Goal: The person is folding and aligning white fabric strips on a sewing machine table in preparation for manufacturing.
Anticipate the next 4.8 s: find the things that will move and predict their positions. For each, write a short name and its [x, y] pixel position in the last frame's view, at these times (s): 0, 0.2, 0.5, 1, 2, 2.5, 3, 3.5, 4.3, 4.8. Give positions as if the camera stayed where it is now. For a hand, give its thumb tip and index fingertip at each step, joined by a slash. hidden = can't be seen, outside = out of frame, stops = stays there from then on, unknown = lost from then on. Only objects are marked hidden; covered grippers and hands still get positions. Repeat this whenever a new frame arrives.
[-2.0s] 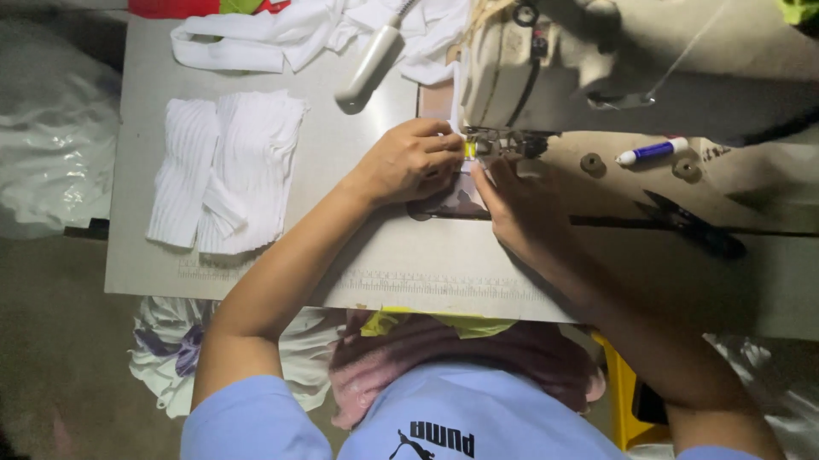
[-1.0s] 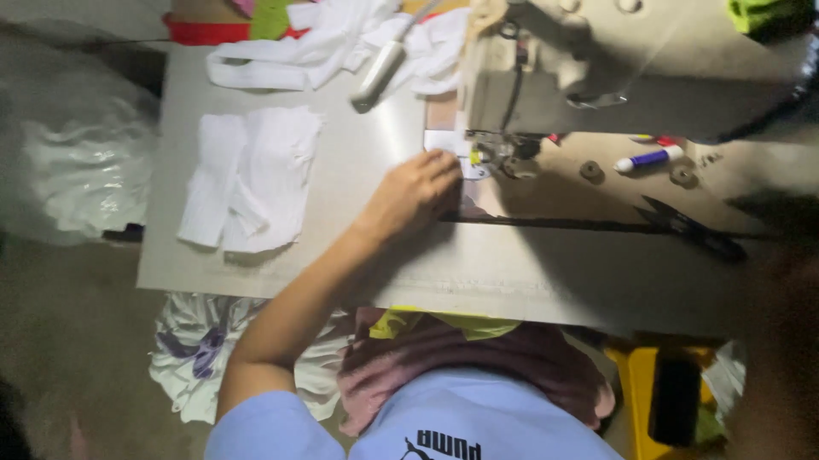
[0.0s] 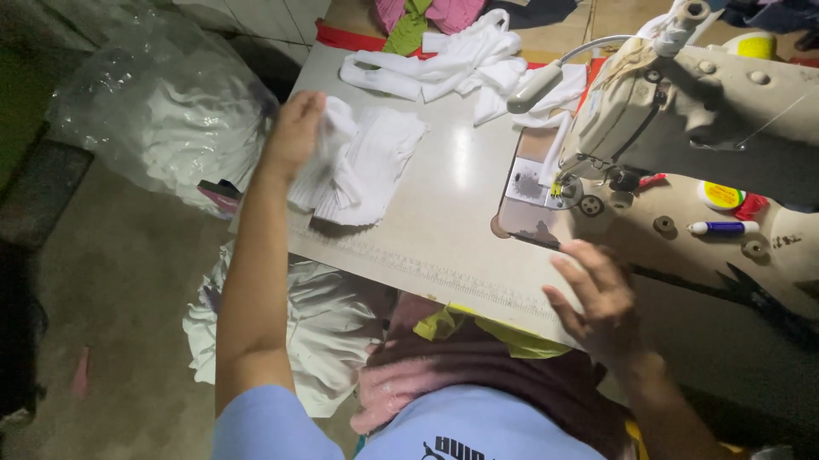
white ribbed fabric strip: [325, 147] [464, 236] [498, 247] [523, 276] [529, 268] [529, 269] [531, 248] [530, 242] [532, 240] [537, 227]
left hand: [328, 99]/[337, 112] [470, 225]/[470, 209] [462, 224]/[467, 224] [480, 232]/[482, 237] [480, 247]/[470, 250] [495, 235]/[490, 237] [542, 187]/[548, 177] [546, 198]/[548, 197] [553, 208]/[561, 192] [536, 224]/[546, 214]
right hand: [545, 288]/[553, 260] [486, 260]/[511, 210] [534, 263]/[514, 268] [597, 287]/[591, 294] [598, 288]/[604, 290] [583, 322]/[557, 294] [534, 242]/[540, 224] [540, 225]/[552, 208] unknown

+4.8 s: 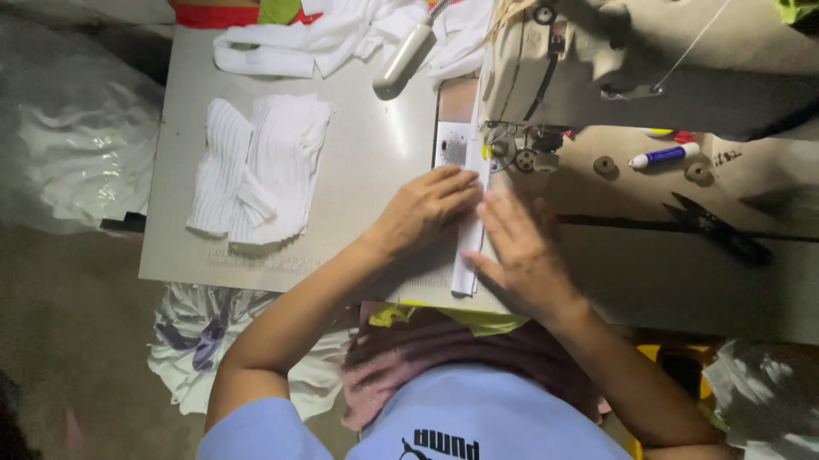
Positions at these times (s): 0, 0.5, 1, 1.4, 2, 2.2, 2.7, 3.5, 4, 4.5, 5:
white ribbed fabric strip: [472, 207] [474, 182] [476, 153] [477, 153] [474, 125] [473, 118] [462, 91] [460, 83] [460, 90] stops
white ribbed fabric strip: hidden hidden hidden hidden hidden hidden hidden hidden hidden [192, 159] [429, 283]
left hand: [470, 206]/[477, 193] [473, 186]/[477, 148] [468, 241]/[470, 233] [471, 235]/[473, 234] [476, 208]/[475, 209] [475, 206]/[474, 206] [476, 178]/[476, 173] [473, 164]/[482, 153] [224, 139]/[212, 145] [158, 99]/[179, 115] [379, 279]/[390, 259]
right hand: [462, 259]/[477, 206] [466, 234]/[484, 192] [502, 253]/[489, 231] [501, 260]/[481, 238] [499, 246]/[471, 221] [503, 227]/[475, 202] [506, 182]/[488, 166] [798, 248]/[814, 208] [675, 234]/[678, 224] [537, 288]/[539, 265] [482, 295]/[464, 289]

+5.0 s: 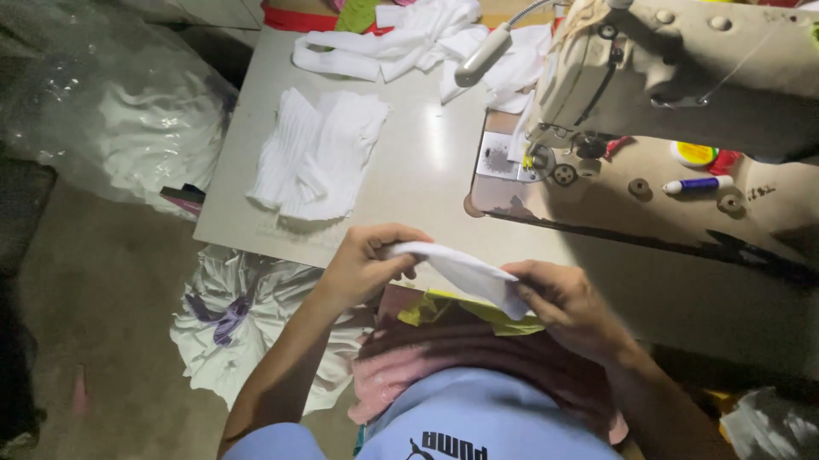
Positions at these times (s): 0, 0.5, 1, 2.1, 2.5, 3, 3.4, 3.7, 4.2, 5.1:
white ribbed fabric strip: [463, 268] [509, 302] [524, 349] [505, 339] [510, 223] [499, 257] [499, 257] [496, 259] [495, 250] [498, 257]
left hand: [417, 259]/[430, 242] [494, 359]/[514, 330] [514, 335]/[523, 313] [443, 318]/[447, 316] [442, 217]/[444, 217] [439, 252]/[433, 249] [441, 265]/[439, 255] [442, 271]/[451, 245] [435, 240]/[433, 236] [437, 255]/[435, 253]
right hand: [511, 287]/[495, 279] [528, 307]/[527, 317] [527, 376]/[563, 380] [594, 359]/[592, 354] [590, 255]/[587, 246] [573, 278]/[571, 268] [560, 256]/[573, 261] [560, 254]/[572, 262] [558, 256]/[570, 263] [564, 261]/[574, 260]

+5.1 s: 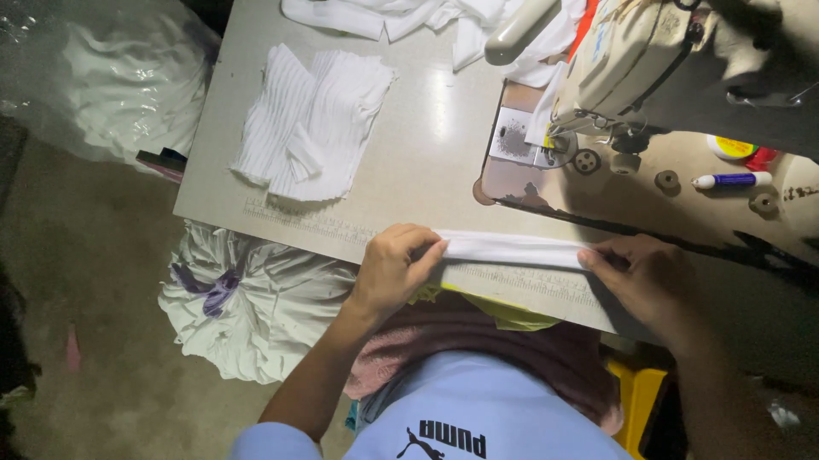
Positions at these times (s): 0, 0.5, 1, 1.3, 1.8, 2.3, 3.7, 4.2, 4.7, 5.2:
white ribbed fabric strip: [512, 249] [507, 247] [503, 239] [501, 234] [508, 215] [510, 214] [522, 208] [524, 199] [539, 158] [540, 159]
left hand: [446, 245]/[443, 243] [437, 234]/[430, 234] [498, 182]/[495, 178] [532, 156]/[528, 157] [526, 172]/[534, 170] [526, 166]/[540, 151] [533, 169]/[517, 172] [530, 180]/[540, 163] [514, 232]/[517, 231] [510, 230]/[513, 227]
right hand: [583, 256]/[592, 254] [578, 251]/[591, 258] [523, 304]/[516, 291] [513, 230]/[518, 204] [521, 205]/[536, 175] [530, 198]/[543, 169] [510, 251]/[530, 208] [518, 237]/[534, 200] [556, 261]/[553, 248] [530, 263]/[522, 247]

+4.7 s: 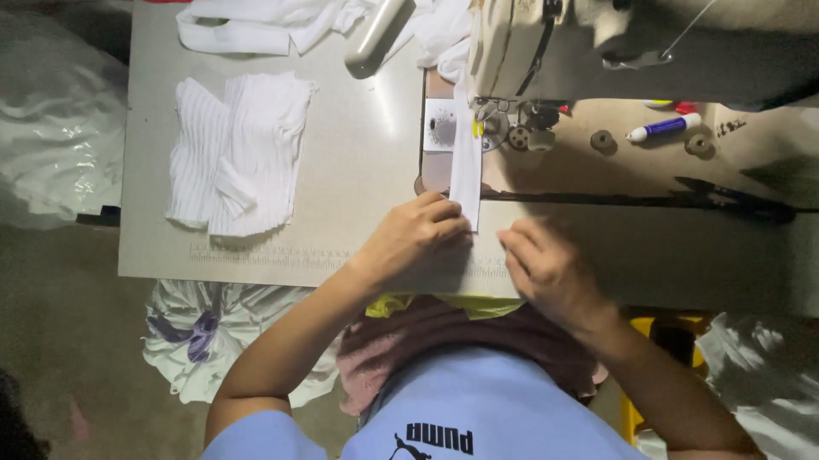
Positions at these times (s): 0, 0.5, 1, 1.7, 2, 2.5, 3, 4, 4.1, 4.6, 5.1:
white ribbed fabric strip: [467, 151] [469, 153] [465, 156] [469, 150] [472, 153] [471, 157] [466, 141] [459, 77] [458, 72] stops
left hand: [459, 228]/[462, 227] [454, 227]/[456, 224] [462, 233]/[465, 233] [464, 176]/[446, 182] [471, 177]/[451, 183] [462, 180]/[461, 172] [470, 191]/[475, 169] [470, 155]/[469, 151] [470, 154]/[470, 149] [474, 150]/[466, 146] [473, 149]/[463, 142]
right hand: [505, 248]/[500, 236] [480, 256]/[470, 242] [493, 257]/[467, 236] [492, 258]/[466, 234] [490, 254]/[469, 236] [469, 241]/[471, 239] [483, 244]/[469, 228] [505, 169]/[481, 144] [508, 170]/[479, 140] outside outside/[791, 161]

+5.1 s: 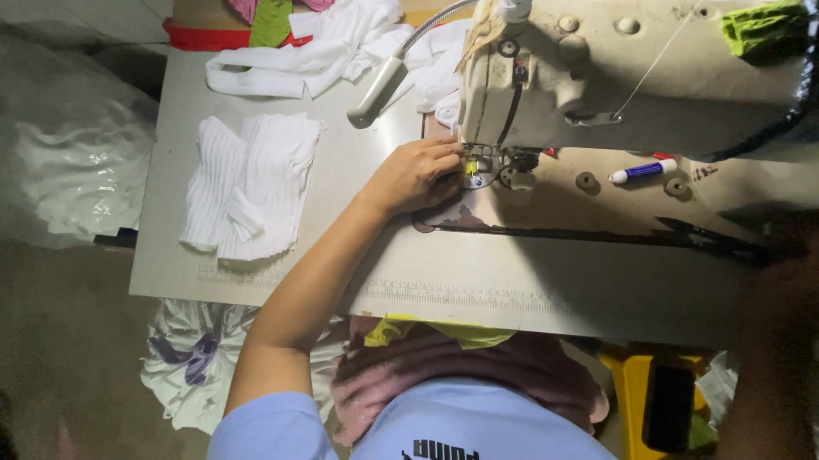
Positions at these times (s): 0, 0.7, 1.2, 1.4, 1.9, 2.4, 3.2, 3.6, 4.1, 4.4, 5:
white ribbed fabric strip: hidden hidden [206, 182] [227, 178] [409, 301] [435, 276] [435, 268] [445, 271] [443, 272] [445, 274] [419, 314]
left hand: [463, 180]/[453, 175] [428, 194]/[431, 212] [207, 161]/[207, 169] [217, 136]/[235, 141] [371, 316]/[375, 292] [376, 278]/[370, 264] [378, 273]/[380, 273] [387, 268]/[379, 270] [386, 268]/[376, 273] [387, 265]/[378, 264] [425, 305]/[402, 279]
right hand: [803, 219]/[759, 198] [740, 188]/[749, 168] [658, 256]/[668, 237] [554, 318]/[565, 292] [469, 304]/[444, 307] [499, 281]/[500, 260] [510, 291]/[498, 280] [516, 284]/[514, 277] [513, 284]/[521, 279] [507, 287]/[516, 281] [456, 344]/[467, 294]

